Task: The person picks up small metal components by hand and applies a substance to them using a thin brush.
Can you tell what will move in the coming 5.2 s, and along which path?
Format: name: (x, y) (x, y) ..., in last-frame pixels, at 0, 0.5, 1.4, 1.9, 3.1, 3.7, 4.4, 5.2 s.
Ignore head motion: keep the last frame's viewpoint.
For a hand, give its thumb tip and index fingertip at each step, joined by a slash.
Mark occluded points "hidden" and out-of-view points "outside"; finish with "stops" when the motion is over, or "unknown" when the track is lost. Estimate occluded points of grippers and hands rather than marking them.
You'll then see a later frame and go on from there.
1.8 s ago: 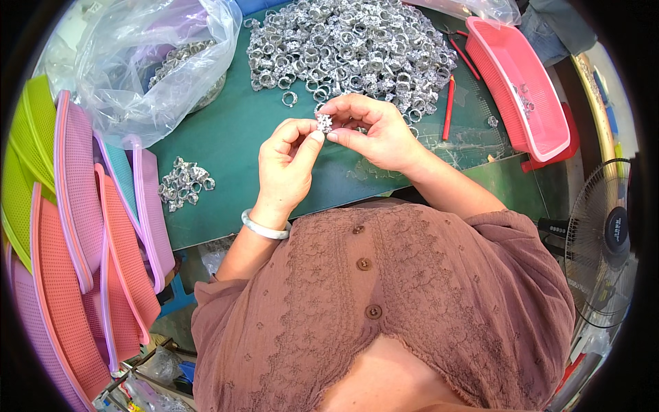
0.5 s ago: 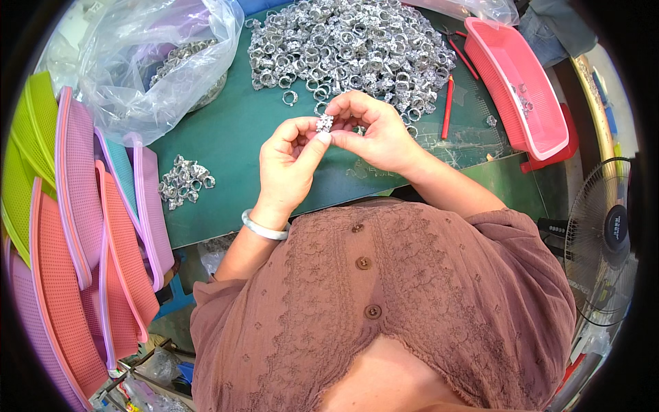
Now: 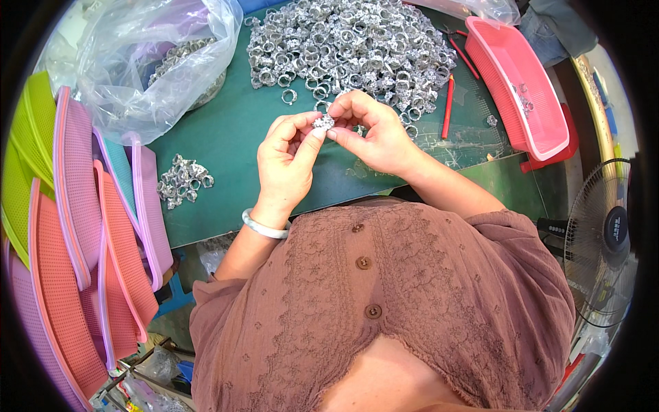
silver ornate ring: (323, 123) (320, 123) (322, 127) (322, 128) (304, 130) (294, 158) (292, 141) (292, 141)
left hand: (321, 131)/(320, 116) (314, 130)/(318, 113) (314, 132)/(319, 114) (313, 132)/(318, 112) (314, 140)/(299, 108) (299, 134)/(303, 128) (318, 127)/(319, 122) (317, 128)/(318, 125)
right hand: (332, 133)/(335, 117) (333, 133)/(336, 122) (334, 139)/(335, 128) (333, 139)/(335, 129) (357, 107)/(347, 101) (343, 106)/(338, 103) (329, 129)/(326, 118) (329, 134)/(328, 122)

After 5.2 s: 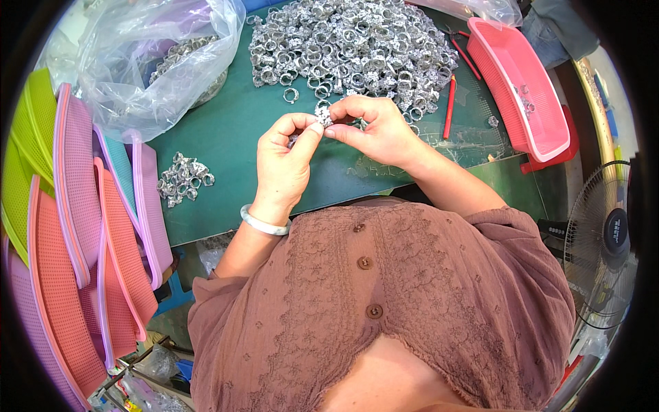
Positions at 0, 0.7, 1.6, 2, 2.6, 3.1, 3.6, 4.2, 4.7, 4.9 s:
silver ornate ring: (293, 139) (294, 140) (298, 143) (301, 164) (306, 199) hidden hidden hidden hidden hidden
silver ornate ring: (324, 117) (324, 117) (322, 121) (301, 122) (287, 160) hidden hidden hidden hidden hidden
silver ornate ring: hidden hidden hidden hidden hidden (327, 90) (314, 135) (318, 138) (324, 136) (325, 136)
left hand: (319, 127)/(320, 124) (318, 130)/(318, 129) (329, 132)/(322, 113) (313, 135)/(304, 110) (284, 124)/(295, 127) (296, 206)/(290, 188) (303, 149)/(306, 141) (312, 149)/(319, 143) (319, 148)/(325, 140) (320, 146)/(327, 140)
right hand: (330, 132)/(330, 120) (331, 130)/(325, 107) (338, 135)/(327, 106) (345, 118)/(334, 100) (324, 111)/(329, 99) (331, 97)/(331, 87) (323, 145)/(308, 114) (328, 150)/(314, 126) (334, 149)/(320, 118) (335, 149)/(324, 119)

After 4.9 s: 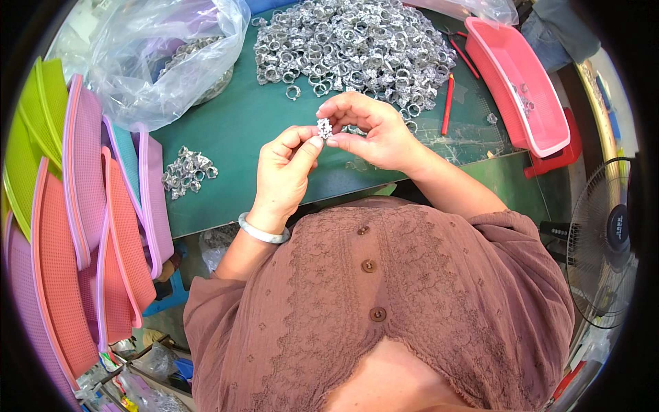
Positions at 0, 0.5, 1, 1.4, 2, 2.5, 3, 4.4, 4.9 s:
left hand: (319, 138)/(326, 133) (310, 134)/(318, 131) (255, 163)/(268, 156) (159, 68)/(160, 53) (263, 133)/(265, 104) (242, 218)/(236, 194) (279, 247)/(279, 239) (276, 234)/(275, 225) (275, 234)/(274, 225)
right hand: (334, 141)/(323, 112) (338, 124)/(331, 106) outside (442, 106)/(434, 86) (454, 217)/(455, 206) (432, 214)/(432, 201) (427, 224)/(427, 211) (425, 216)/(423, 202) (423, 214)/(422, 201)

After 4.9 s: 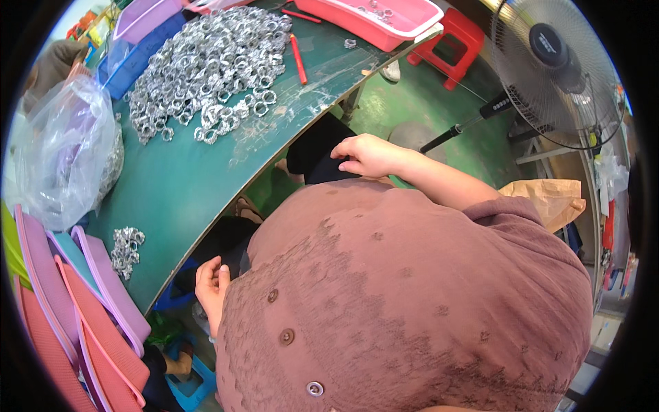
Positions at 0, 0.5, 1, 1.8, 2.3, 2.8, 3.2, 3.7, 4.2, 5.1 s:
silver ornate ring: hidden hidden hidden hidden hidden (276, 93) (204, 110) (200, 119) (199, 123) hidden
left hand: (223, 267)/(219, 259) (239, 212)/(239, 205) (251, 169)/(253, 167) (252, 164)/(255, 163) (252, 222)/(258, 219) (45, 155)/(35, 149) (209, 110)/(211, 101) (212, 118)/(206, 106) (208, 124)/(204, 109) (182, 129)/(183, 123)
right hand: (344, 169)/(337, 158) (304, 107)/(296, 94) (285, 111)/(279, 82) (290, 109)/(278, 85) (292, 107)/(284, 98) (283, 101)/(282, 94) (223, 121)/(213, 109) (215, 124)/(202, 117) (214, 127)/(203, 121) (166, 24)/(167, 20)

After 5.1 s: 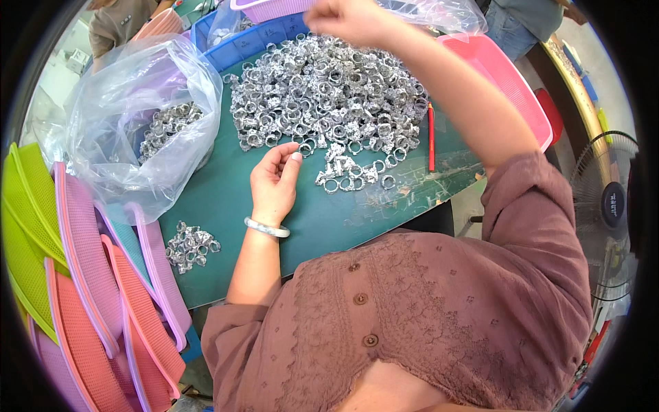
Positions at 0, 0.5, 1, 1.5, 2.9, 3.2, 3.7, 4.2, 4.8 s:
left hand: (299, 155)/(299, 146) (311, 159)/(312, 148) (323, 165)/(318, 145) (322, 167)/(316, 143) (326, 170)/(316, 137) (328, 173)/(320, 146) (328, 172)/(325, 155) (321, 167)/(319, 146) (320, 168)/(311, 137)
right hand: (318, 27)/(317, 20) (353, 115)/(345, 110) (329, 157)/(318, 145) (329, 163)/(318, 146) (331, 165)/(325, 150) (332, 162)/(327, 149) (332, 164)/(328, 150) (333, 164)/(324, 145) (333, 164)/(325, 139)

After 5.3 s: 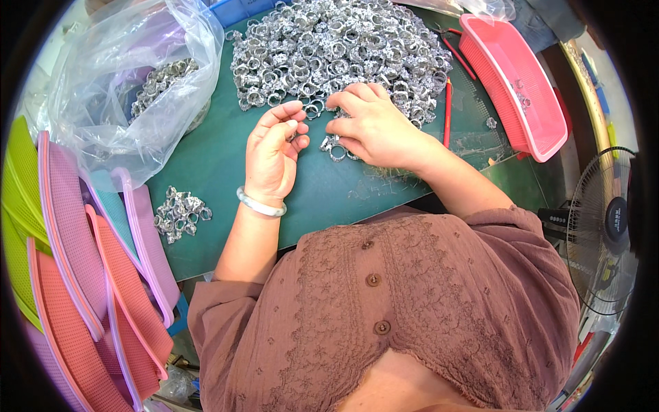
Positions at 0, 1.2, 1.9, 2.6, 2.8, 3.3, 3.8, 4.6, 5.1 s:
silver ornate ring: (291, 136) (303, 135) (303, 135) (304, 135) (304, 135) (305, 135) (304, 135) hidden hidden
silver ornate ring: hidden (324, 120) (324, 121) (325, 121) (324, 120) (325, 120) (318, 122) (291, 135) hidden
left hand: (291, 125)/(294, 105) (326, 134)/(323, 108) unknown

